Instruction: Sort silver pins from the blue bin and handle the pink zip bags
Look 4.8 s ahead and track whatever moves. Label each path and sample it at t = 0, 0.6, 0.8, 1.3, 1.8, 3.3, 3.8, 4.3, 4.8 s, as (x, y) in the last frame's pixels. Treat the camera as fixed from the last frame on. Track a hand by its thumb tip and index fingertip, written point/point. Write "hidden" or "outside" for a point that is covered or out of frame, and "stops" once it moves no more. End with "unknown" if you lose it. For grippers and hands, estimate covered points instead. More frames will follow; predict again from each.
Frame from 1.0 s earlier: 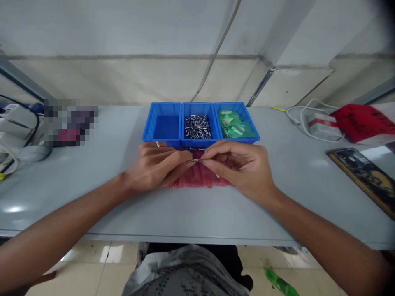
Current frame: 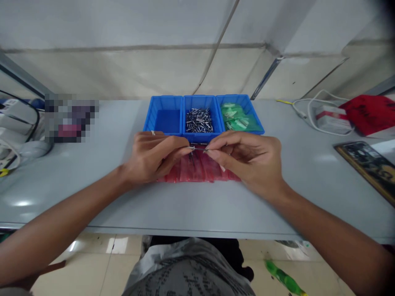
silver pin: (197, 149) (199, 147) (199, 146) (198, 151) (206, 145) hidden hidden hidden hidden
silver pin: hidden hidden hidden hidden hidden (201, 149) (198, 151) (199, 157) (198, 156)
left hand: (191, 151)/(188, 150) (192, 153)/(187, 153) (191, 151)/(188, 149) (191, 152)/(184, 155) (186, 155)/(171, 166) (192, 154)/(185, 158) (194, 154)/(192, 150) (198, 161)/(195, 155) (195, 160)/(191, 157)
right hand: (210, 153)/(211, 150) (212, 150)/(213, 147) (212, 149)/(214, 146) (210, 151)/(211, 149) (215, 140)/(215, 137) (209, 149)/(202, 152) (208, 153)/(208, 151) (206, 157)/(206, 156) (208, 157)/(207, 156)

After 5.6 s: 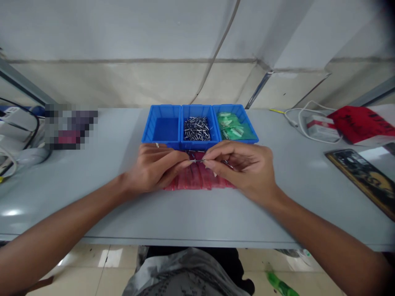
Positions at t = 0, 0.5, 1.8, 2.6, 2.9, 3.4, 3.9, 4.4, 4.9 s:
silver pin: (196, 161) (195, 159) (214, 137) hidden hidden hidden hidden hidden hidden
left hand: (190, 165)/(188, 165) (191, 164)/(188, 159) (180, 154)/(182, 156) (186, 158)/(185, 160) (185, 158)/(185, 161) (195, 167)/(192, 161) (192, 166)/(190, 163) (192, 167)/(190, 163) (195, 172)/(189, 169)
right hand: (206, 164)/(206, 162) (207, 163)/(208, 160) (220, 139)/(218, 134) (207, 165)/(199, 166) (208, 161)/(194, 162) (204, 165)/(198, 165) (203, 164)/(200, 164) (202, 165)/(202, 165) (201, 167)/(201, 167)

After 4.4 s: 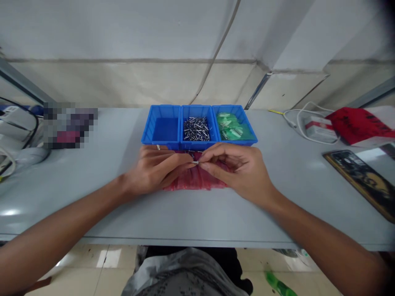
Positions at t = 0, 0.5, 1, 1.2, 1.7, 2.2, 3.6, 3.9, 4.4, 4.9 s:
silver pin: (196, 163) (195, 167) (196, 165) (196, 164) (196, 163) (195, 163) (194, 163) (193, 164) (193, 165) (200, 151)
left hand: (192, 166)/(190, 162) (194, 171)/(189, 169) (194, 170)/(191, 165) (193, 171)/(189, 168) (191, 169)/(189, 166) (193, 169)/(188, 162) (192, 168)/(188, 165) (191, 168)/(187, 165) (192, 173)/(175, 175) (182, 160)/(173, 169)
right hand: (202, 164)/(202, 164) (201, 167)/(201, 166) (203, 165)/(203, 165) (204, 165)/(204, 164) (204, 165)/(204, 164) (204, 164)/(204, 164) (205, 163)/(205, 162) (204, 163)/(205, 163) (203, 166)/(203, 165) (208, 150)/(208, 150)

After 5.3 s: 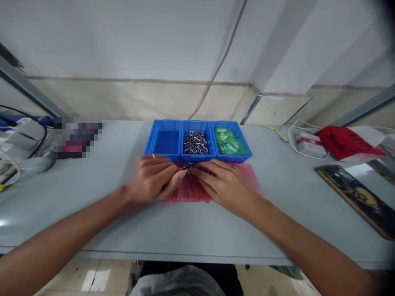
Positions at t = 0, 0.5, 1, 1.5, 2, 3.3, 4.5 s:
left hand: (183, 170)/(171, 183) (185, 172)/(170, 185) (186, 173)/(170, 185) (192, 181)/(195, 175) (192, 178)/(190, 176) (191, 181)/(186, 181) (192, 183)/(186, 181)
right hand: (200, 177)/(191, 172) (206, 177)/(198, 174) (204, 171)/(196, 173) (196, 184)/(199, 169) (199, 178)/(200, 177) (201, 181)/(202, 180) (202, 180)/(203, 179)

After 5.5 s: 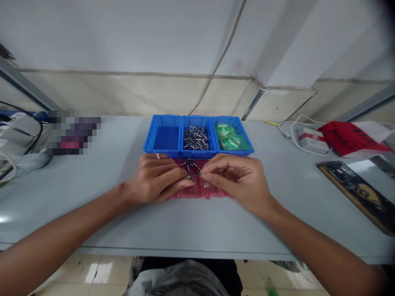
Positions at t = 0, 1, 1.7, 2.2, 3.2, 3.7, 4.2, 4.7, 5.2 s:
left hand: (194, 184)/(186, 179) (193, 181)/(186, 176) (189, 181)/(174, 186) (187, 174)/(175, 184) (189, 176)/(176, 184) (190, 177)/(177, 184) unknown
right hand: (202, 177)/(204, 175) (205, 174)/(206, 173) (205, 169)/(207, 168) (199, 179)/(190, 177) (202, 179)/(193, 179) (205, 176)/(190, 173) (202, 173)/(190, 168) (202, 172)/(202, 171) (201, 173)/(202, 174)

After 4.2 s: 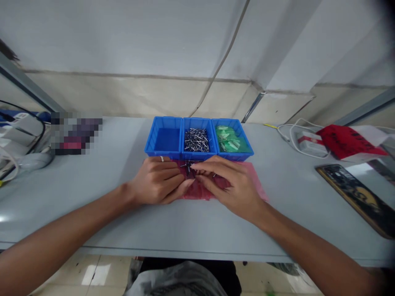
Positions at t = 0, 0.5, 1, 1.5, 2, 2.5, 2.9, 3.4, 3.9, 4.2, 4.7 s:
right hand: (203, 174)/(191, 169) (203, 174)/(202, 173) (202, 174)/(203, 175) (202, 177)/(201, 175) (204, 176)/(203, 174) (204, 176)/(204, 175) (204, 174)/(204, 172) (203, 171)/(203, 171) (215, 158)/(210, 139) (201, 178)/(190, 174) (194, 181)/(188, 179)

